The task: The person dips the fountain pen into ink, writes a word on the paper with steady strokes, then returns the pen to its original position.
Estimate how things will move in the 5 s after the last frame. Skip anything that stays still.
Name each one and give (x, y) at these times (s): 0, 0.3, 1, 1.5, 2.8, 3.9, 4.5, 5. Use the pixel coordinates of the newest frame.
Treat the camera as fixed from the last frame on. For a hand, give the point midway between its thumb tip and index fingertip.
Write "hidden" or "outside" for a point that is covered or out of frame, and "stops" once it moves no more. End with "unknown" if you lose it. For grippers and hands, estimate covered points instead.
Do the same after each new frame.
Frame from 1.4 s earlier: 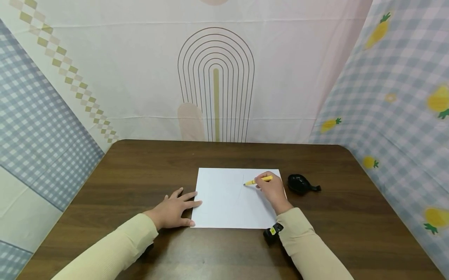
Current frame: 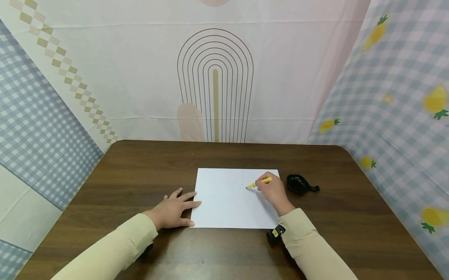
yellow fountain pen: (259, 184) (261, 185) (266, 189) (269, 192) (279, 198) (281, 200) (286, 194) (293, 192)
right hand: (260, 182) (262, 185) (267, 190) (270, 192) (279, 197) (281, 199) (285, 192) (290, 189)

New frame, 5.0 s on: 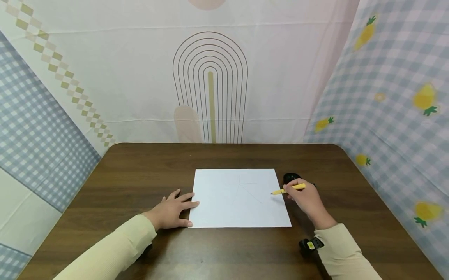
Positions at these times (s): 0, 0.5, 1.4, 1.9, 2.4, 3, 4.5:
yellow fountain pen: (288, 190) (293, 186) (302, 184) (309, 183) (313, 184) (319, 185) (317, 186)
right hand: (286, 187) (291, 184) (304, 178) (310, 178) (313, 182) (320, 183) (321, 189)

